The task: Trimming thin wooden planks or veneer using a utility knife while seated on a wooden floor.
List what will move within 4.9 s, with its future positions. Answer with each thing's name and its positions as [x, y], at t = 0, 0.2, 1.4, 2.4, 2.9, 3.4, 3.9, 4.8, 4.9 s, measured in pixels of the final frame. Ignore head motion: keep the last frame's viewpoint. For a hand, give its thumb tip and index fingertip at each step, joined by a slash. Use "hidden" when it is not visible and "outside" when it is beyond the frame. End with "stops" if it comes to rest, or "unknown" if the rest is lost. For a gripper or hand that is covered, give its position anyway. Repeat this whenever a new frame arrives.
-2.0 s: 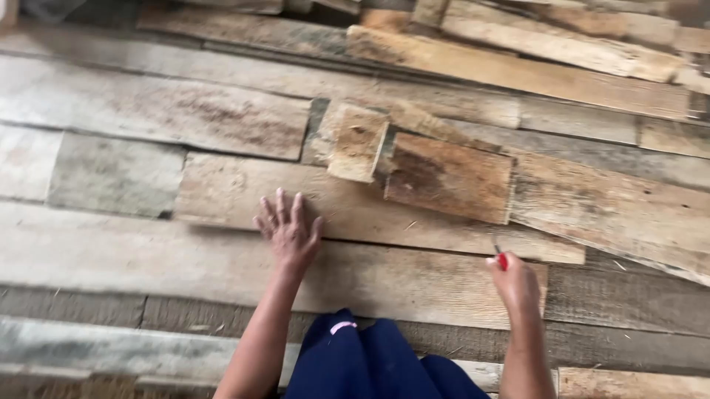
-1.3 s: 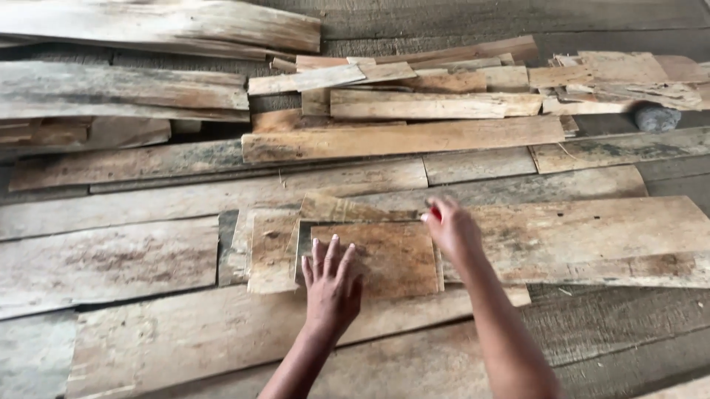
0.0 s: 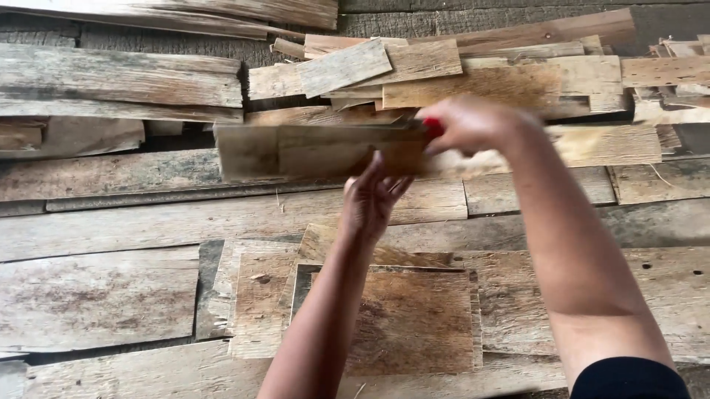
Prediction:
red utility knife: [430, 126] [444, 90] [467, 80] [398, 369] outside outside outside outside outside
long pale veneer strip: [527, 52] [527, 52] [429, 70] outside outside outside outside outside outside
gray-brown cracked veneer strip: [410, 150] [428, 170] [384, 170] outside outside outside stops
stacked orange and tan veneer strips: [250, 153] [252, 172] [260, 167] [153, 343] outside outside stops
cream veneer piece: [588, 75] [588, 75] [519, 68] [389, 238] hidden hidden hidden hidden hidden
left hand: [381, 160]/[377, 149] [359, 174]/[378, 179] [363, 184]/[375, 193] [289, 354]/[330, 337] outside outside outside outside outside
right hand: [427, 145]/[428, 138] [438, 104]/[440, 102] [473, 85]/[448, 57] [385, 315]/[396, 312] outside outside outside outside outside

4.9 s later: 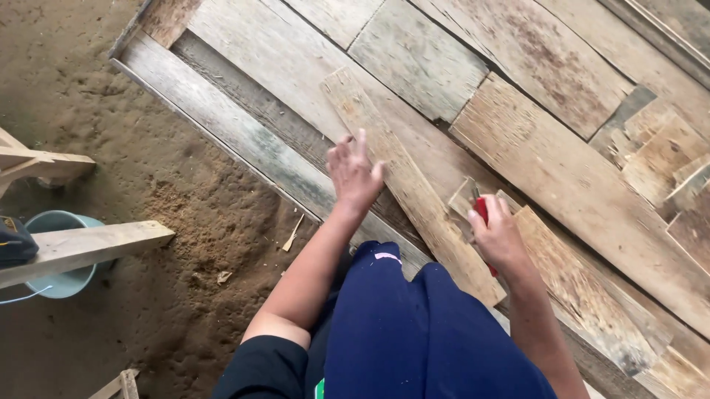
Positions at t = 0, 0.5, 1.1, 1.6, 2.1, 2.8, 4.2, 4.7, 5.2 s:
red utility knife: [480, 208] [378, 86] [372, 81] [379, 99] [388, 125] [399, 140] [429, 203] [447, 235] [471, 266]
long pale veneer strip: [410, 186] [383, 143] stops
left hand: [382, 164]/[363, 130] [411, 179]/[391, 133] [410, 177]/[382, 127] [394, 163]/[371, 112] [387, 158]/[360, 108] [392, 164]/[377, 109] [410, 163]/[377, 112] stops
right hand: [468, 215]/[474, 203] [374, 93]/[386, 88] [372, 88]/[384, 80] [380, 106]/[388, 103] [391, 131]/[399, 131] [402, 149]/[410, 148] [433, 210]/[439, 212] [454, 246]/[458, 243] [483, 289]/[482, 282]

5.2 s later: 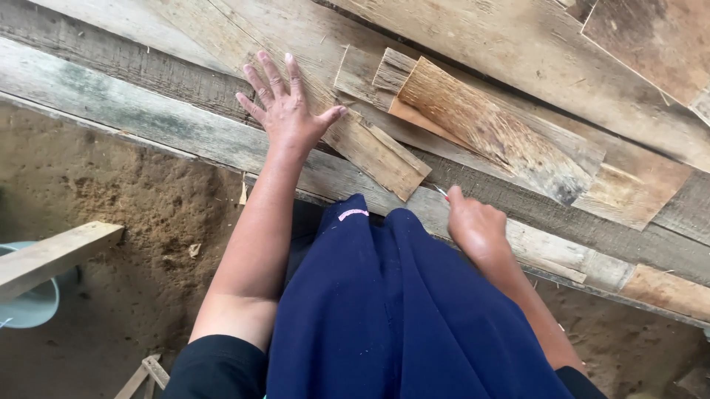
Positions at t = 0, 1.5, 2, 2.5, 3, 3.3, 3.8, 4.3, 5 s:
red utility knife: [445, 195] [404, 140] [319, 55] [292, 23] [286, 17] [287, 19] [313, 42] [353, 77] [360, 88]
long pale veneer strip: [311, 94] [296, 69] [237, 50] [228, 35] [228, 33] [222, 24] stops
left hand: [346, 108]/[285, 53] [297, 91]/[267, 80] [228, 35]/[198, 11] [183, 6]/outside outside outside outside outside outside
right hand: [461, 216]/[459, 208] [395, 146]/[395, 130] [309, 75]/[313, 61] [286, 36]/[291, 28] [275, 32]/[282, 22] [276, 33]/[284, 24] [299, 55]/[310, 37] [345, 82]/[357, 80] [353, 92]/[360, 90]

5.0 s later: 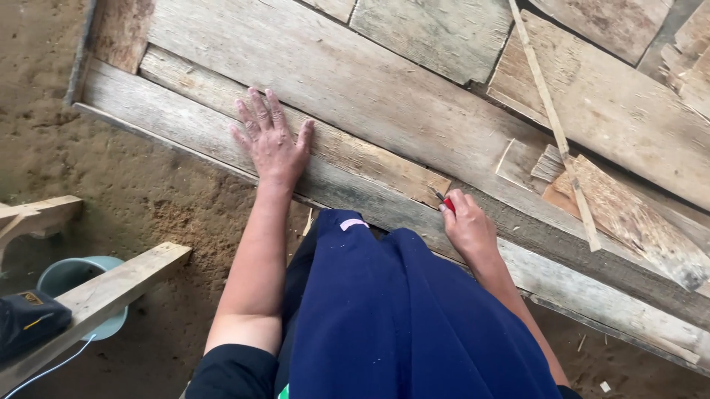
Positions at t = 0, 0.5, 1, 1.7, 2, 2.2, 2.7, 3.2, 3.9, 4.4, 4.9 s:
red utility knife: [448, 204] [409, 182] [382, 163] [384, 148] [386, 145] [390, 147] [400, 153] [394, 151] [404, 161] [482, 185] [557, 182]
left hand: [312, 123]/[269, 92] [318, 126]/[273, 93] [314, 124]/[268, 95] [205, 71]/[166, 62] [212, 63]/[173, 53] [220, 61]/[182, 51] [207, 64]/[183, 40] [206, 61]/[184, 37] [186, 71]/[150, 41] [414, 167]/[420, 120] [458, 169]/[473, 144]
right hand: [443, 208]/[446, 203] [408, 190]/[409, 181] [382, 171]/[385, 164] [386, 156]/[387, 145] [387, 155]/[388, 143] [389, 155]/[391, 141] [400, 161]/[399, 147] [394, 159]/[395, 149] [393, 166]/[402, 160] [469, 193]/[480, 185] [546, 188]/[560, 182]

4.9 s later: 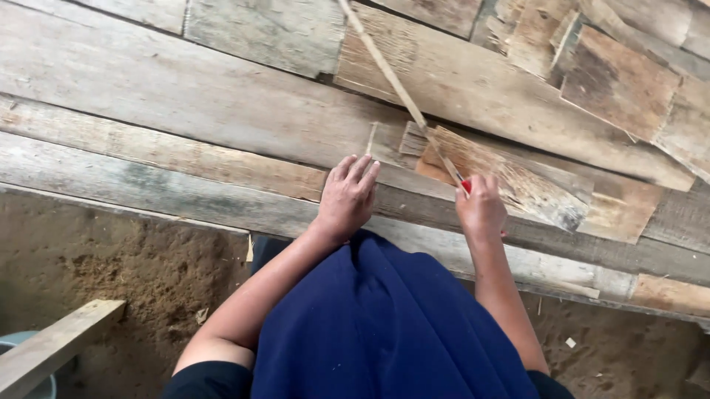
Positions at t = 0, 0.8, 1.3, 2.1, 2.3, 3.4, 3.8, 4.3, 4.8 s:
red utility knife: [466, 185] [469, 197] [484, 176] [497, 214] [458, 229] [439, 233] [494, 228] [454, 246] [395, 232]
gray-brown cracked veneer strip: [414, 140] [414, 140] [414, 140] [411, 202] [407, 216] [392, 218] [387, 213] [376, 214] [376, 214]
orange-brown veneer piece with dark stained end: [508, 180] [463, 191] [497, 126] stops
left hand: [373, 187]/[380, 163] [383, 192]/[377, 165] [367, 168]/[351, 145] [306, 168]/[293, 162] [300, 177]/[288, 171] [285, 199]/[283, 184] [288, 204]/[276, 181] [354, 215]/[349, 187] [370, 220]/[352, 205]
right hand: [458, 192]/[469, 185] [460, 214]/[473, 174] [479, 193]/[479, 164] [478, 234]/[483, 201] [447, 248]/[451, 206] [427, 244]/[431, 208] [478, 239]/[486, 231] [454, 251]/[450, 242] [401, 238]/[402, 230]

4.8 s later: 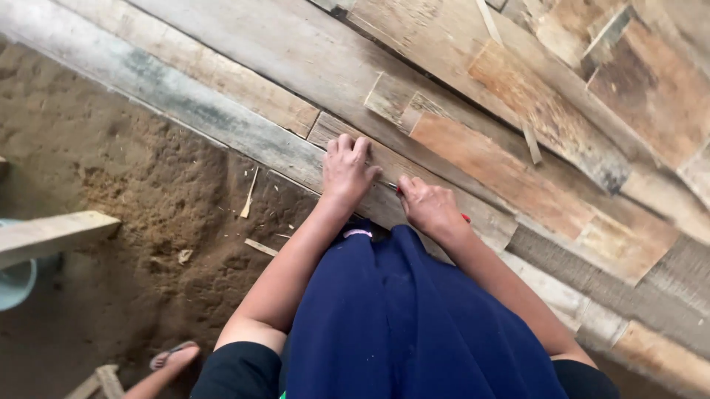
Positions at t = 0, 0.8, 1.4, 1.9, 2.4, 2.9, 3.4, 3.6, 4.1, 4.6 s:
red utility knife: [401, 191] [373, 170] [374, 174] [390, 187] [397, 190] [427, 216] [433, 227] [445, 236] [468, 253] [495, 264]
left hand: [380, 173]/[367, 150] [374, 160]/[353, 130] [368, 159]/[351, 130] [354, 149]/[348, 130] [386, 169]/[349, 130] [382, 172]/[352, 141] [413, 197]/[364, 151] [411, 197]/[363, 149] stops
right hand: [404, 197]/[407, 191] [384, 178]/[385, 176] [386, 178]/[389, 179] [400, 195]/[407, 194] [409, 196]/[411, 196] [440, 225]/[442, 224] [452, 237]/[450, 237] [461, 249]/[461, 247] [484, 269]/[485, 264] [497, 268]/[501, 274]

